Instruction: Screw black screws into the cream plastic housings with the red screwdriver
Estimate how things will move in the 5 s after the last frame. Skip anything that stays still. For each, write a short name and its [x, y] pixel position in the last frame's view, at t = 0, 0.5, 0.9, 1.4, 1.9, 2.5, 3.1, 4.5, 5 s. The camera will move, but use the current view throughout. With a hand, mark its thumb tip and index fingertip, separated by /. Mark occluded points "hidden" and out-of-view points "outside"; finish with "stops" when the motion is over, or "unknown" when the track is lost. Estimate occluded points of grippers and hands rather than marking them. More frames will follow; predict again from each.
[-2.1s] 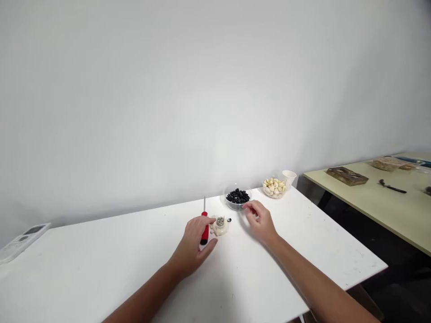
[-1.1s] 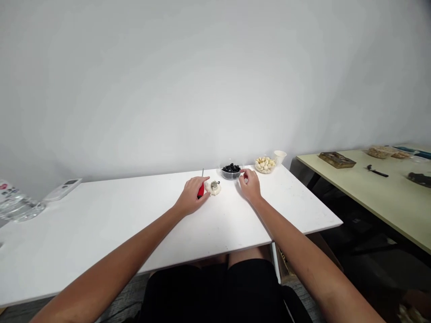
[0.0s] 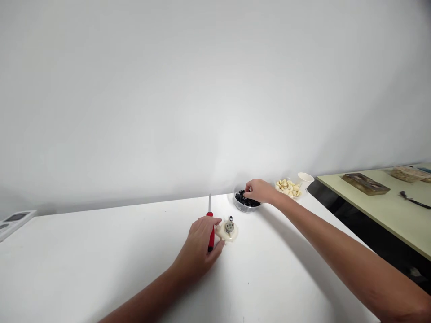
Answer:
red-handled screwdriver: [211, 225] [211, 225] [206, 230] [276, 182] [267, 197] [276, 196] [277, 193] [255, 206] [253, 207]
small black screw: hidden [215, 229] [187, 211] [201, 217] [216, 229] [216, 228] [216, 226] stops
left hand: [220, 242]/[222, 226] [212, 231]/[214, 242] [184, 215]/[189, 222] [196, 218]/[199, 229] [212, 228]/[214, 240] [214, 226]/[217, 236] [213, 225]/[216, 235] [215, 225]/[218, 227] [214, 226]/[218, 228]
right hand: [247, 194]/[249, 195] [222, 230]/[221, 235] [210, 236]/[204, 239] [278, 185]/[277, 180] [269, 190]/[269, 194] [279, 188]/[278, 194] [284, 184]/[284, 192] [267, 193]/[262, 206] [265, 194]/[261, 207]

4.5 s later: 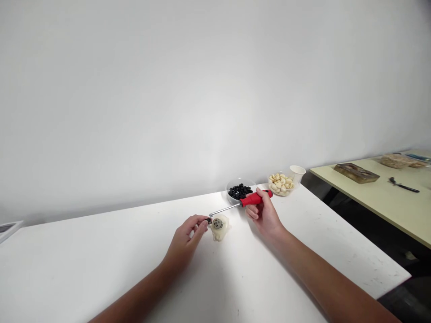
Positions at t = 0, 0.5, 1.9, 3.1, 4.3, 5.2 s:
red-handled screwdriver: [248, 201] [246, 203] [245, 203] [240, 204] stops
small black screw: [208, 220] [208, 220] [207, 222] [203, 219] [203, 216] [192, 224]
right hand: [257, 187]/[253, 200] [256, 188]/[253, 201] [254, 189]/[249, 200] [251, 192]/[243, 200] [253, 191]/[246, 202] [253, 191]/[248, 203]

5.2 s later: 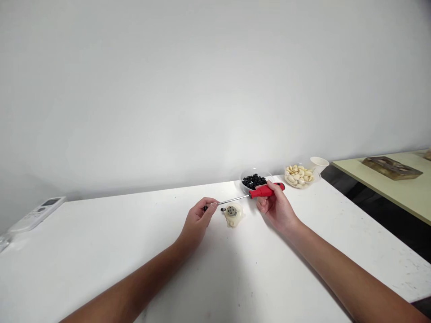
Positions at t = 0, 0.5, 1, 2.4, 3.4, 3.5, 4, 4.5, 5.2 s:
red-handled screwdriver: [256, 193] [255, 193] [254, 193] [255, 197] [262, 196] [266, 195] [267, 194] [267, 194] [265, 197]
small black screw: [205, 208] hidden hidden hidden [206, 210] [205, 207] hidden hidden [222, 206]
left hand: [216, 204]/[219, 207] [213, 201]/[216, 208] [214, 200]/[216, 210] [213, 201]/[216, 212] [207, 203]/[216, 208] [206, 206]/[215, 203] [213, 203]/[219, 206] [212, 204]/[217, 205] [221, 207]/[221, 204]
right hand: [269, 180]/[262, 192] [267, 183]/[259, 190] [267, 183]/[259, 190] [263, 197]/[259, 193] [273, 188]/[268, 196] [278, 186]/[271, 193] [279, 185]/[275, 194] [279, 186]/[273, 194] [276, 186]/[271, 196]

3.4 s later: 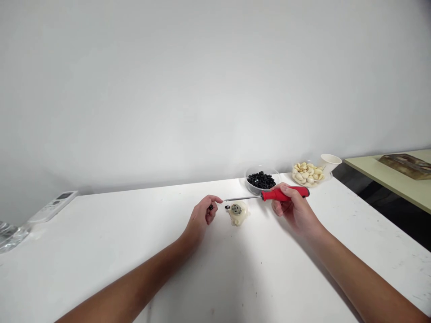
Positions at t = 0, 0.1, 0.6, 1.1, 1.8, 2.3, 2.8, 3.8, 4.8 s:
small black screw: [211, 207] [210, 204] hidden hidden [226, 203] [226, 204] [223, 203] [223, 203] [221, 200]
left hand: [211, 200]/[221, 205] [211, 203]/[220, 200] [218, 200]/[223, 203] [216, 201]/[222, 202] [226, 204]/[226, 201] [225, 205]/[225, 201] [224, 202]/[223, 199] [224, 202]/[223, 199] [221, 199]/[220, 197]
right hand: [281, 186]/[275, 194] [286, 184]/[278, 192] [288, 183]/[282, 193] [287, 184]/[281, 192] [283, 185]/[278, 194] [287, 189]/[279, 189] [280, 185]/[282, 195] [286, 183]/[286, 195] [284, 186]/[279, 191]

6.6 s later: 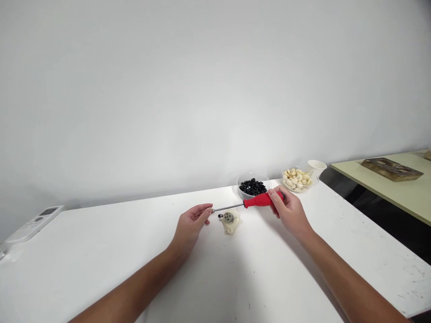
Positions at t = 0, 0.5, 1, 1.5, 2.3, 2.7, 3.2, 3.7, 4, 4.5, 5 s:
red-handled screwdriver: [252, 202] [253, 200] [254, 202] [256, 201] [244, 210] [243, 213] stops
small black screw: [212, 211] [212, 211] [214, 212] [214, 211] [216, 221] [221, 223] [222, 225] [230, 237] [236, 222] [244, 219] [244, 218]
left hand: [212, 208]/[213, 207] [213, 209]/[213, 207] [213, 209]/[213, 207] [212, 209]/[214, 210] [216, 213]/[211, 228] [220, 221]/[219, 227] [222, 220]/[225, 224] [228, 232]/[232, 234] [229, 235]/[228, 234] [229, 240]/[233, 224] [229, 240]/[233, 226]
right hand: [269, 193]/[274, 202] [269, 193]/[271, 198] [268, 191]/[276, 205] [268, 189]/[270, 197] [256, 219]/[252, 211] [251, 215]/[250, 212] [238, 228]/[237, 219] [231, 240]/[228, 233] [243, 225]/[239, 223] [250, 224]/[247, 221] [244, 222]/[242, 218]

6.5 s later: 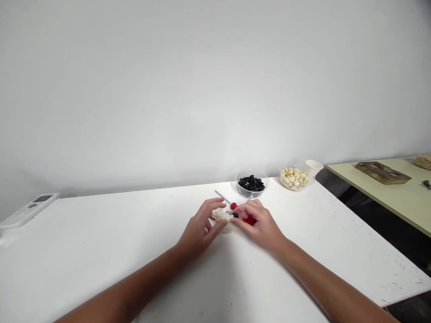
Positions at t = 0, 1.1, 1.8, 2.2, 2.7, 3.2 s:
red-handled screwdriver: [239, 211] [239, 211] [239, 211] [239, 211] [246, 196] [249, 203]
cream plastic housing with metal motor: [222, 219] [226, 234] [227, 233] [215, 212] [211, 208] [211, 209]
small black screw: [235, 215] [233, 219] [229, 219] [212, 200] [206, 195] [207, 195]
left hand: [224, 222]/[225, 210] [228, 225]/[231, 223] [228, 223]/[228, 224] [212, 203]/[213, 205] [206, 198]/[207, 200] [206, 198]/[209, 201]
right hand: [233, 220]/[233, 216] [234, 223]/[239, 229] [233, 224]/[234, 227] [243, 218]/[246, 209] [258, 196]/[254, 200] [258, 208]/[259, 202]

